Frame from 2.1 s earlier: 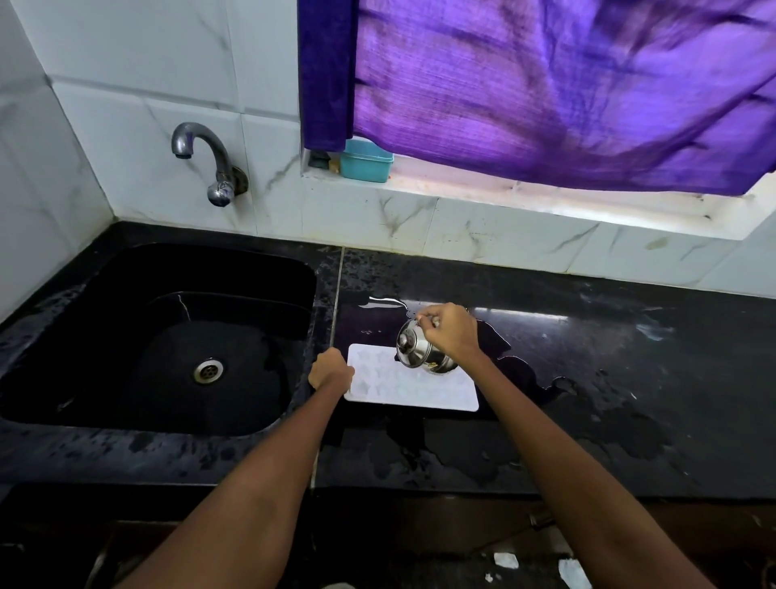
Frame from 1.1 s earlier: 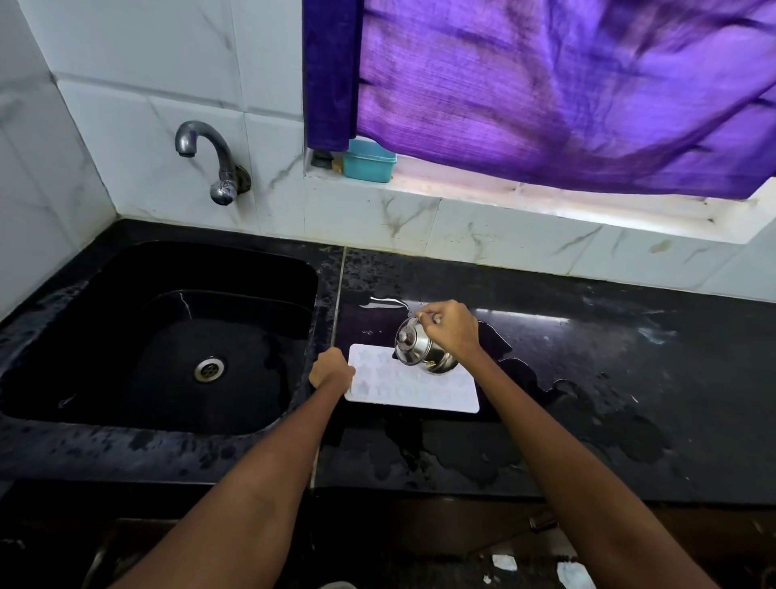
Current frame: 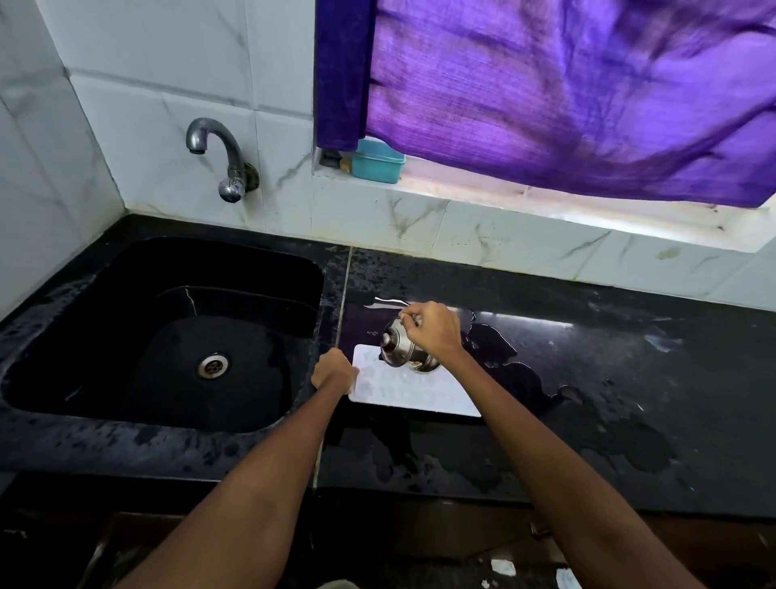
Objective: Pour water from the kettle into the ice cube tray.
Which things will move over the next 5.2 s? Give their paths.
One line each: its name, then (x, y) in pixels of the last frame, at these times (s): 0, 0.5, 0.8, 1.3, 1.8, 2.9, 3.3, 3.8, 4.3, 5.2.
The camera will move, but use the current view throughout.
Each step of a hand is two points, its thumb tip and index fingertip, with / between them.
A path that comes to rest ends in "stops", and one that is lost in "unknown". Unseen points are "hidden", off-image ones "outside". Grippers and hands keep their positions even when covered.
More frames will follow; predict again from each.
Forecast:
small steel kettle: (409, 346) (414, 341) (402, 364) (403, 363) (416, 356) (424, 369) (441, 362) (441, 374) (441, 373) (465, 376)
right hand: (407, 316)/(398, 319) (412, 307)/(404, 310) (395, 333)/(385, 335) (397, 333)/(388, 334) (411, 323)/(404, 325) (422, 338)/(412, 340) (436, 330)/(429, 331) (434, 344)/(426, 349) (435, 345)/(429, 352) (465, 345)/(456, 349)

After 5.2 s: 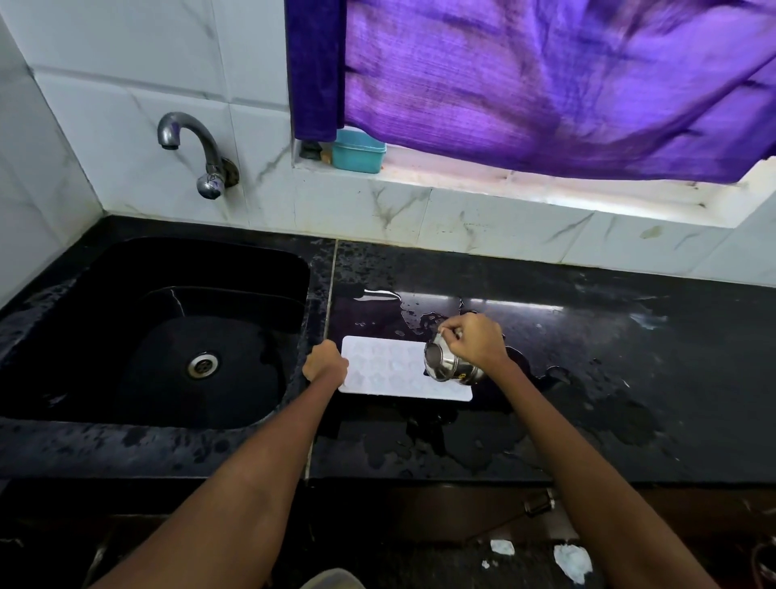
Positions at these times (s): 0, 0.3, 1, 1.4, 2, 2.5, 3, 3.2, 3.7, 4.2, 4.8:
small steel kettle: (452, 361) (451, 362) (450, 361) (461, 353) (466, 365) (469, 364) (476, 365) (490, 360) (485, 370) stops
right hand: (450, 331)/(442, 335) (443, 335)/(439, 339) (445, 333)/(441, 342) (463, 320)/(455, 321) (463, 336)/(458, 342) (466, 335)/(461, 344) (476, 332)/(467, 334) (496, 328)/(487, 328) (482, 341)/(478, 345) (482, 339)/(479, 341) (485, 339)/(484, 348)

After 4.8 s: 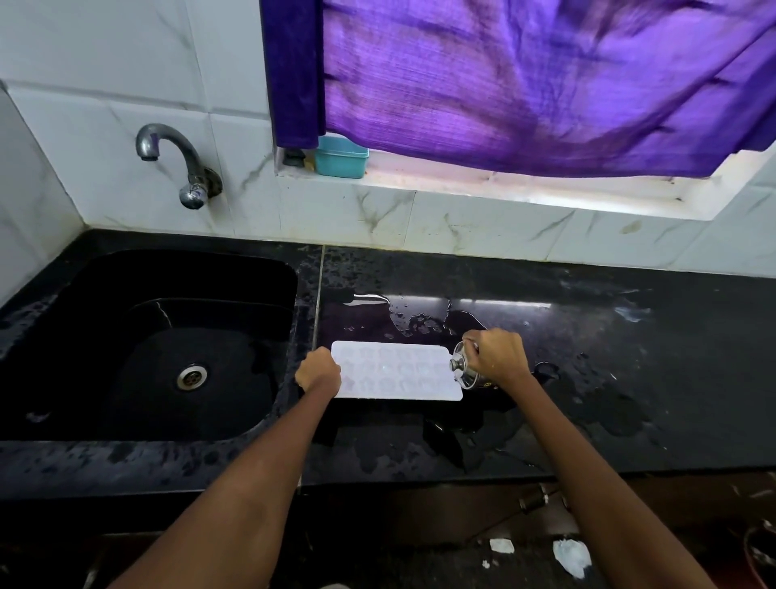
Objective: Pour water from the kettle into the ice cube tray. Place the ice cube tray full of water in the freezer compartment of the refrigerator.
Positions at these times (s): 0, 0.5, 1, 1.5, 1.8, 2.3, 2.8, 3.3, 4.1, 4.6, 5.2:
small steel kettle: (474, 366) (494, 359) (505, 356) (509, 358) (509, 358) (509, 358) (509, 358) (509, 358) (509, 358) hidden hidden
white ice cube tray: (395, 370) (395, 370) (395, 370) (396, 371) (392, 371) (396, 365) (432, 382) (509, 459) outside outside hidden
left hand: (327, 369)/(320, 364) (327, 368)/(321, 364) (326, 368)/(320, 364) (332, 370)/(322, 369) (332, 368)/(321, 367) (335, 365)/(328, 368) (372, 365)/(366, 365) (447, 409)/(443, 411) outside outside outside
right hand: (472, 338)/(472, 347) (514, 332)/(506, 331) (538, 356)/(526, 361) (469, 362)/(464, 357) (456, 366)/(454, 378) (456, 364)/(448, 367) (498, 402)/(495, 401) (586, 516)/(584, 512) outside outside unknown

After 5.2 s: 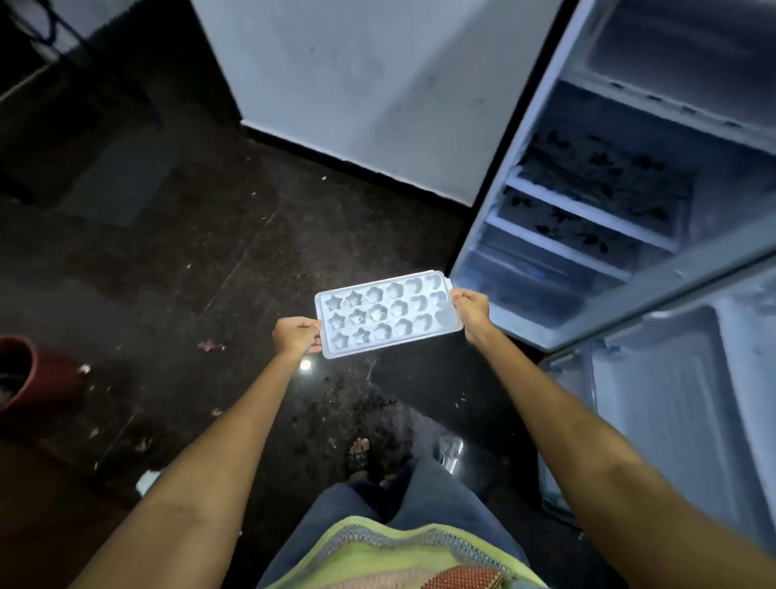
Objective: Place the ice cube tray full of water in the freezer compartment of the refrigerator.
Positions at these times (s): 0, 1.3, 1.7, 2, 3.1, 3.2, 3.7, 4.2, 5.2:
white ice cube tray: (387, 313) (597, 197) (641, 143) (667, 106) (669, 72) stops
maroon refrigerator door: (679, 407) (679, 407) (679, 407) (679, 407) (679, 407) (679, 407) (679, 407) (679, 407) outside
left hand: (316, 328)/(319, 329) (533, 175)/(530, 169) (573, 119)/(570, 111) (595, 84)/(593, 77) (604, 44)/(597, 53) (598, 49)/(597, 47) (607, 167)/(622, 151) (631, 285)/(646, 266) outside
right hand: (452, 303)/(443, 307) (666, 216)/(654, 226) (716, 165)/(705, 171) (745, 134)/(750, 137) (752, 82)/(742, 95) (759, 69)/(746, 89) (693, 159)/(689, 163) (697, 288)/(679, 290) outside

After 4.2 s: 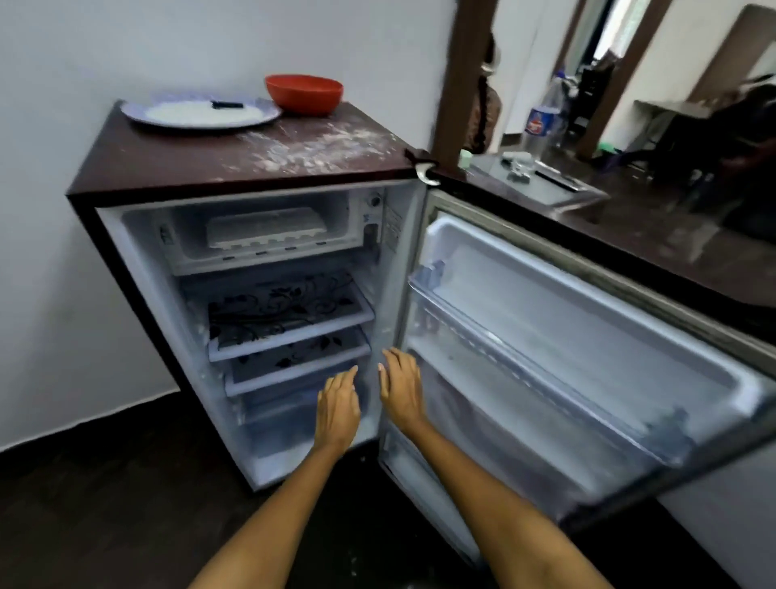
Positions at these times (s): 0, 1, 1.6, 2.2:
maroon refrigerator door: (546, 370) (533, 381) (516, 412) (349, 431)
left hand: (350, 385)/(349, 361) (597, 515)/(584, 459) (546, 574)/(512, 509) outside/(273, 573)
right hand: (384, 357)/(381, 360) (654, 499)/(659, 459) (609, 545)/(617, 544) (364, 576)/(377, 543)

